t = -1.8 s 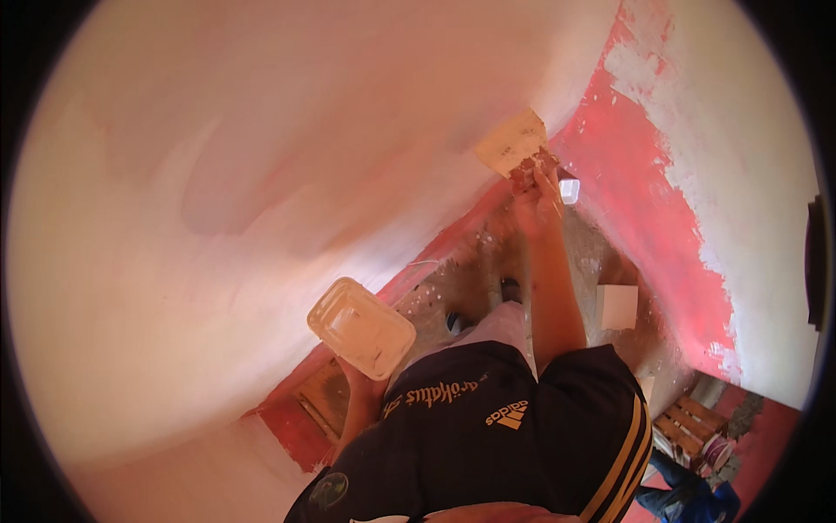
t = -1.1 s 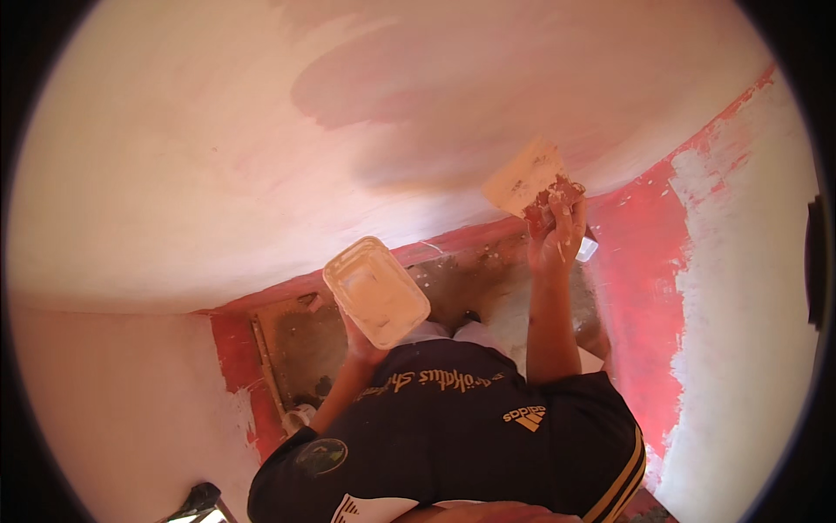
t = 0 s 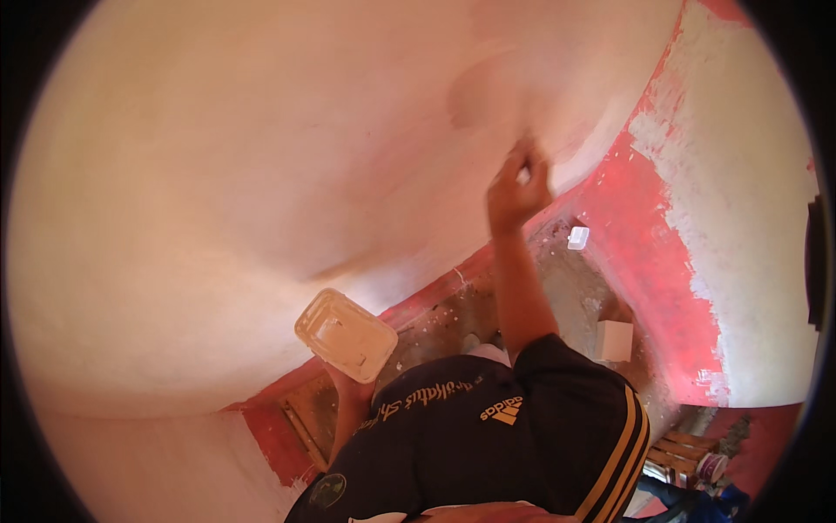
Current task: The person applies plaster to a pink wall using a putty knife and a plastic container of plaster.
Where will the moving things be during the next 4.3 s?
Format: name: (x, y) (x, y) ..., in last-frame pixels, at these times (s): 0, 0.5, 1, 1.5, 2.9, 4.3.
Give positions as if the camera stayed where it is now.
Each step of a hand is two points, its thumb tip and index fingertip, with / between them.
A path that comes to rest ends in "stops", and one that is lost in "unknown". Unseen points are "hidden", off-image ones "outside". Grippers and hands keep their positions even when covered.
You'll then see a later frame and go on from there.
rectangular plastic plaster container: (346, 336) (314, 331) (309, 346) (304, 361) (287, 364) (287, 388)
wide putty knife with red handle: (526, 131) (457, 149) (437, 149) (432, 162) (314, 231) (506, 124)
left hand: (325, 344)/(340, 320) (289, 342)/(308, 316) unknown
right hand: (514, 145)/(522, 136) (448, 164)/(452, 160) (436, 168)/(441, 160) (431, 180)/(434, 180) (329, 246)/(329, 246) (487, 145)/(488, 145)

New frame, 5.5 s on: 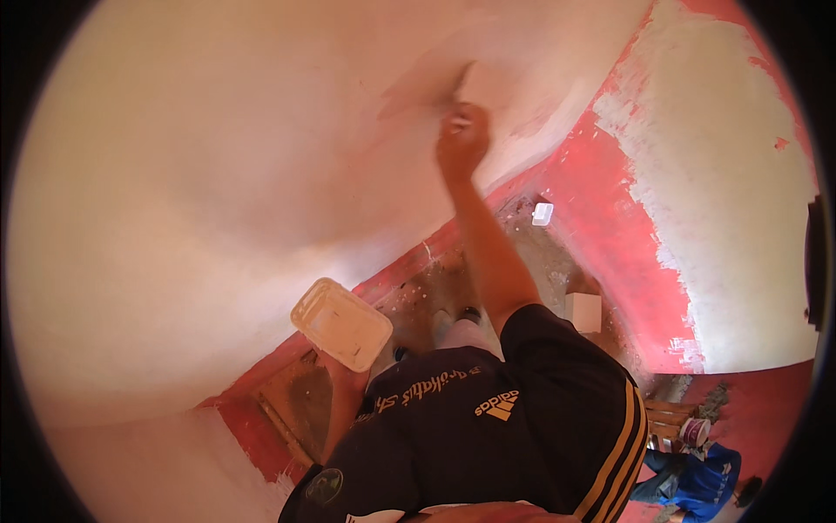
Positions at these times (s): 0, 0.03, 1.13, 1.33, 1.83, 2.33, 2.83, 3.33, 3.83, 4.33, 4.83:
rectangular plastic plaster container: (341, 324) (346, 321) (561, 198) (575, 176) (592, 140) (561, 148) (553, 153) (601, 117) (623, 120) (620, 121) (600, 129)
wide putty knife with red handle: (461, 94) (412, 120) (583, 151) (603, 140) (614, 134) (572, 143) (554, 150) (601, 116) (629, 111) (631, 103) (618, 99)
left hand: (315, 336)/(334, 312) (319, 335)/(338, 310) (566, 200)/(544, 194) (572, 178)/(560, 171) (582, 136)/(584, 131) (531, 148)/(558, 135) (534, 147)/(548, 144) (589, 111)/(599, 112) (614, 111)/(614, 113) (610, 115)/(614, 114) (594, 125)/(593, 122)
right hand: (453, 112)/(455, 111) (428, 136)/(432, 135) (590, 153)/(589, 150) (614, 143)/(611, 140) (626, 139)/(624, 130) (582, 142)/(577, 132) (564, 151)/(559, 141) (607, 117)/(601, 111) (634, 105)/(627, 103) (641, 105)/(633, 102) (618, 101)/(616, 100)

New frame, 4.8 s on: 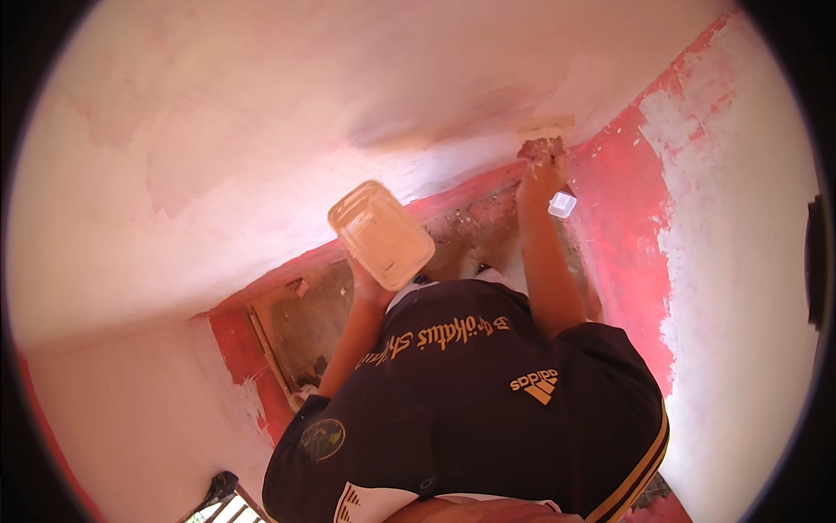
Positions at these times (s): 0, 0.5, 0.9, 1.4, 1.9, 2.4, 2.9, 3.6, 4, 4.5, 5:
rectangular plastic plaster container: (381, 235) (318, 258) (300, 262) (286, 268) (273, 273) (285, 278) (285, 275) (273, 281) (279, 277) (263, 274) (301, 233)
wide putty knife with red handle: (543, 137) (409, 175) (405, 129) (447, 107) (510, 131) (447, 192) (401, 211) (437, 166) (370, 222) (327, 230) (503, 54)
left hand: (344, 237)/(380, 215) (290, 259)/(315, 242) (277, 262)/(300, 245) (268, 269)/(286, 256) (249, 276)/(273, 260) (262, 277)/(284, 263) (261, 279)/(284, 263) (255, 280)/(271, 267) (251, 281)/(280, 264) (238, 277)/(264, 261) (271, 240)/(304, 220)
right hand: (537, 144)/(540, 139) (409, 191)/(420, 175) (399, 145)/(413, 127) (427, 132)/(451, 119) (490, 138)/(508, 132) (438, 187)/(454, 177) (396, 211)/(404, 198) (417, 180)/(426, 168) (368, 226)/(375, 212) (340, 238)/(341, 228) (483, 85)/(491, 73)

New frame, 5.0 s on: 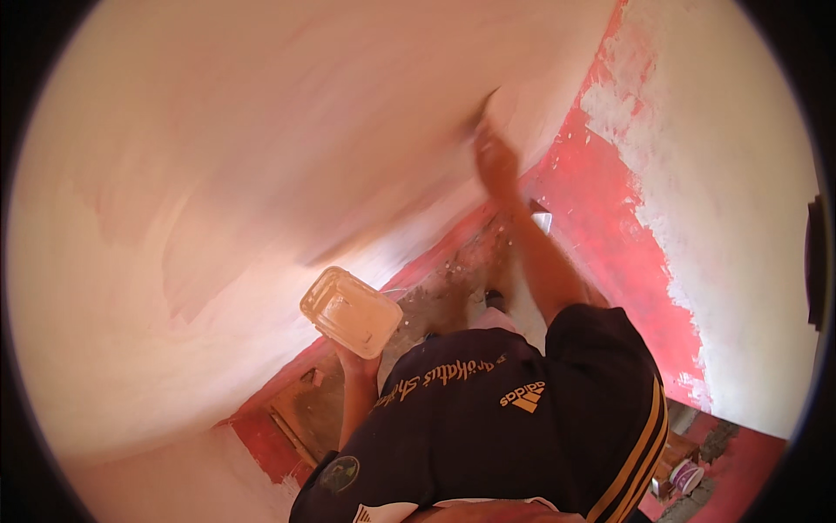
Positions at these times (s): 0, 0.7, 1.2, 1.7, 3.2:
rectangular plastic plaster container: (351, 312) (358, 326) (329, 360) (320, 370) (421, 303)
wide putty knife with red handle: (486, 111) (442, 176) (503, 170) (438, 259) (448, 296)
left hand: (324, 326)/(349, 301) (331, 338)/(348, 311) (306, 368)/(322, 346) (299, 378)/(313, 358) (371, 312)/(411, 280)
right hand: (478, 141)/(481, 130) (434, 204)/(440, 206) (488, 184)/(491, 182) (421, 269)/(427, 256) (453, 289)/(447, 265)

